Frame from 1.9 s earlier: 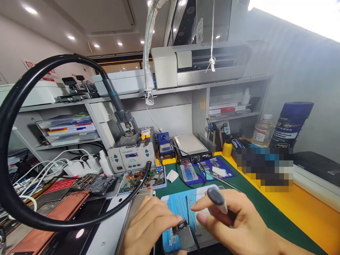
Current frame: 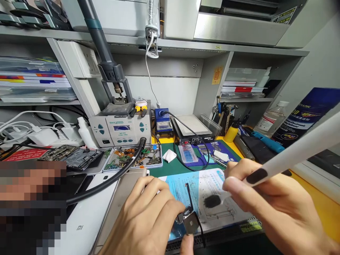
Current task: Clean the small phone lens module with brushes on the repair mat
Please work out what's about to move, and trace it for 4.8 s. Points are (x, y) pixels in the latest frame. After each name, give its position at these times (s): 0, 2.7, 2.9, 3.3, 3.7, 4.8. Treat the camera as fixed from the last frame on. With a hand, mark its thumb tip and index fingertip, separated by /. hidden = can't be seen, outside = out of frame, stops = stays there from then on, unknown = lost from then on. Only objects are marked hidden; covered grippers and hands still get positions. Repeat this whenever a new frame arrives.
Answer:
white and gray toothbrush: (266, 171) (247, 173) (258, 168) (258, 168) (249, 179) (243, 179)
right hand: (225, 183)/(234, 201) (238, 183)/(238, 188) (239, 181)/(244, 189) (243, 181)/(247, 188) (230, 190)/(231, 193) (228, 188)/(227, 194)

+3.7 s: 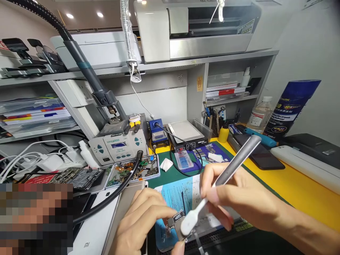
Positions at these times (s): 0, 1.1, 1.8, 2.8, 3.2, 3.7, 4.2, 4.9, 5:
small phone lens module with flex cable: (179, 224) (176, 228) (175, 224) (178, 229) (179, 231) (180, 227) (180, 225) (176, 213) (177, 213)
white and gray toothbrush: (222, 181) (216, 181) (214, 183) (216, 180) (214, 185) (222, 176) (233, 173) (205, 182) (205, 183)
left hand: (170, 231)/(176, 221) (173, 231)/(177, 229) (173, 225)/(170, 221) (173, 229)/(170, 223) (172, 230)/(172, 223) (170, 227)/(174, 222) (167, 225)/(174, 220) (164, 214)/(168, 208) (164, 213)/(169, 208)
right hand: (207, 193)/(208, 195) (204, 191)/(205, 196) (194, 197)/(201, 205) (198, 190)/(203, 198) (196, 197)/(200, 203) (199, 187)/(208, 199) (205, 186)/(212, 195) (191, 217)/(194, 218) (191, 225)/(203, 227)

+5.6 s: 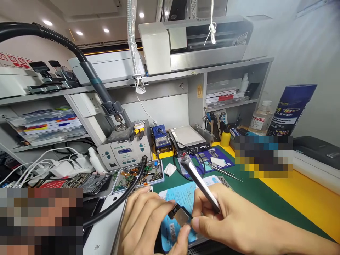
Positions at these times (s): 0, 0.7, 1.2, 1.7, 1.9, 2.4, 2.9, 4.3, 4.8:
small phone lens module with flex cable: (181, 216) (179, 215) (177, 215) (180, 218) (181, 220) stops
white and gray toothbrush: (205, 188) (206, 187) (224, 170) (223, 169) (206, 181) (203, 188) (204, 188) (207, 189) (207, 189)
left hand: (175, 216)/(176, 208) (172, 215)/(175, 207) (169, 215)/(171, 202) unknown
right hand: (196, 223)/(205, 232) (192, 213)/(206, 222) (218, 152)/(212, 186) (205, 170)/(219, 194) (192, 199)/(197, 209) (192, 223)/(198, 226) (187, 216)/(197, 220) (188, 215)/(191, 215) (188, 217)/(192, 216)

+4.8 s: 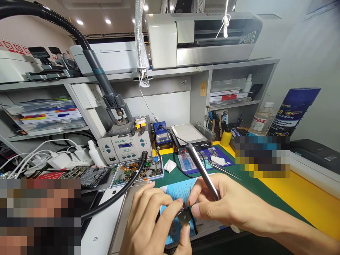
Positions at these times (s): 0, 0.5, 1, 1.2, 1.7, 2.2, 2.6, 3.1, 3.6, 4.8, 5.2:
white and gray toothbrush: (210, 185) (210, 187) (210, 187) (210, 186) (210, 187) (211, 186) (210, 185) (211, 184) (210, 184) (202, 175) (204, 228)
right hand: (190, 211)/(194, 211) (194, 212)/(195, 216) (191, 198)/(193, 212) (189, 202)/(197, 213) (186, 213)/(193, 215) (187, 208)/(192, 211) (188, 215)/(191, 212) (189, 203)/(191, 207) (190, 215)/(196, 214) (198, 180)/(202, 197) (197, 209)/(194, 216)

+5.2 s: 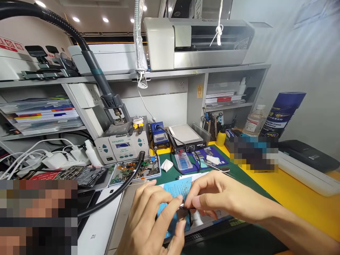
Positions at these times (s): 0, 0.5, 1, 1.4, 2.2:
small phone lens module with flex cable: (182, 212) (183, 214) (183, 215) (182, 215) (186, 220)
left hand: (172, 211)/(183, 200) (172, 215)/(184, 204) (172, 218)/(182, 206) (173, 216)/(181, 206) (177, 219)/(184, 208)
right hand: (192, 204)/(189, 211) (190, 219)/(189, 219) (186, 209)/(194, 212) (191, 218)/(192, 210) (190, 220)/(191, 215)

